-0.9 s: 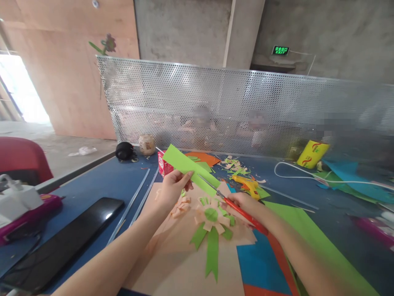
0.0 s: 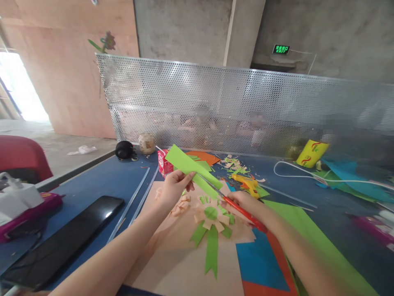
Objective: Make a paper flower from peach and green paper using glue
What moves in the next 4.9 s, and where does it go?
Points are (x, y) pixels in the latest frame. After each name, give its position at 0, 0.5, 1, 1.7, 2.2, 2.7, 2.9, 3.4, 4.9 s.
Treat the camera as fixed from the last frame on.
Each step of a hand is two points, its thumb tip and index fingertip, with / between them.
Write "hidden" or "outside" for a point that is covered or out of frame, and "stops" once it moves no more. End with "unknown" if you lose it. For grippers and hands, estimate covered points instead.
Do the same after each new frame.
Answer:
green paper strip: (193, 170) (194, 171) (196, 172) (197, 172) (197, 172) (198, 173) (199, 174) (199, 173) (202, 175)
left hand: (196, 172)/(192, 182) (190, 169)/(190, 179) (191, 170)/(191, 181) (193, 171)/(193, 182) (192, 170)/(192, 181) (197, 173)/(195, 185) (196, 174)/(196, 185) (197, 174)/(196, 185) (201, 176)/(199, 189)

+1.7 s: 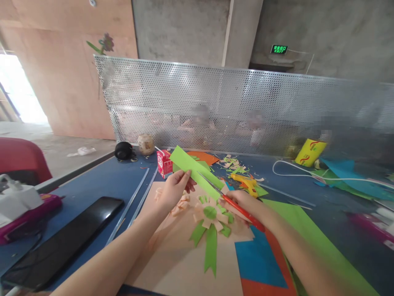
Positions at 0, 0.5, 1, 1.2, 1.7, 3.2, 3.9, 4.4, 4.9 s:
green paper strip: (196, 172) (196, 172) (197, 173) (198, 174) (198, 173) (201, 175) (202, 176) (201, 178) (202, 180)
left hand: (192, 171)/(192, 182) (191, 170)/(191, 181) (196, 173)/(194, 185) (195, 174)/(195, 185) (196, 174)/(195, 185) (200, 176)/(199, 189) (196, 174)/(195, 184) (196, 174)/(195, 184) (198, 177)/(197, 186)

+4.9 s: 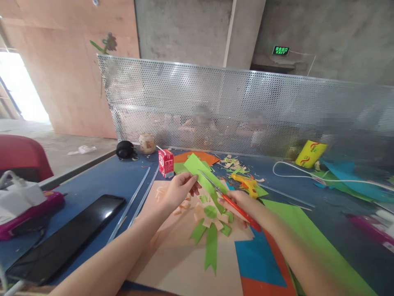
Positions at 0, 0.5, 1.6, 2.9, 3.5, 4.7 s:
green paper strip: (203, 179) (204, 181) (206, 186) (212, 197) (211, 198) (199, 187)
narrow green paper offcut: hidden hidden (212, 180) (221, 190) hidden hidden
left hand: (199, 176)/(198, 186) (202, 178)/(200, 189) (197, 175)/(194, 183) (206, 181)/(203, 189) (198, 178)/(194, 185) (191, 172)/(188, 169)

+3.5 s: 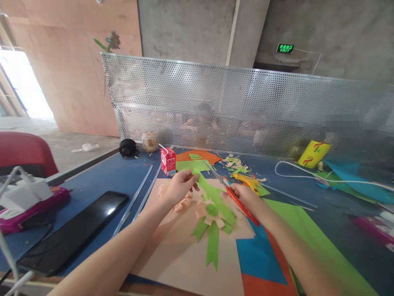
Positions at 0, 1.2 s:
green paper strip: (212, 196) (201, 185)
left hand: (200, 176)/(196, 183) (193, 170)/(190, 167)

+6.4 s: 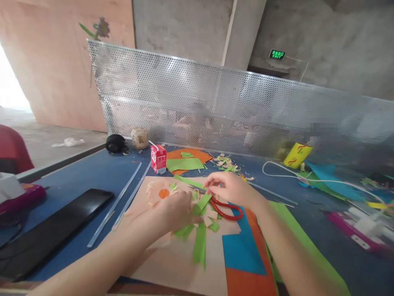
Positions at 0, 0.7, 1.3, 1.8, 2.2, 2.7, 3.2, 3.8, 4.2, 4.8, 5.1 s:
green paper strip: (199, 206) (194, 174) (191, 183) (200, 186) (199, 193) (195, 162) (169, 197) (168, 164) (167, 173) (173, 171) (174, 169)
peach and green paper flower: (200, 212) (200, 212) (200, 212) (200, 206) (200, 207) (194, 189) (199, 189) (199, 192) (203, 188) (203, 188) (204, 191)
left hand: (202, 217)/(190, 209) (188, 177)/(186, 171) (197, 208)/(184, 205) (194, 208)/(187, 198) (190, 203)/(191, 186) (189, 180)/(187, 166) (192, 182)/(190, 171) (192, 175)/(194, 178) (191, 175)/(191, 181) (197, 183)/(195, 183) (198, 185)/(195, 186)
right hand: (212, 188)/(206, 188) (202, 202)/(200, 182) (213, 199)/(207, 187) (218, 198)/(211, 181) (215, 196)/(211, 180) (215, 188)/(209, 185) (204, 190)/(203, 182) (204, 193)/(203, 181) (206, 187)/(208, 179) (206, 187)/(210, 179) (207, 188)/(204, 182)

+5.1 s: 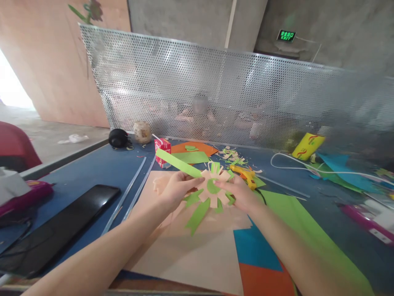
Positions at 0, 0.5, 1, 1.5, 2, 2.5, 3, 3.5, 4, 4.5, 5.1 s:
green paper strip: (179, 163) (181, 162) (189, 158) (192, 163) (196, 168) (197, 169) (199, 169) (198, 170) (196, 166) (195, 164) (203, 175)
peach and green paper flower: (214, 186) (216, 185) (218, 180) (216, 183) (214, 185) (214, 184) (214, 182) (213, 183) (214, 183) (205, 206) (205, 206)
left hand: (206, 179)/(202, 179) (193, 166)/(190, 155) (185, 164)/(174, 143) (190, 172)/(190, 158) (190, 168)/(196, 165) (199, 172)/(200, 171) (204, 177)/(202, 172) (206, 178)/(203, 173) (195, 168)/(192, 168) (190, 164)/(189, 160) (193, 167)/(181, 152)

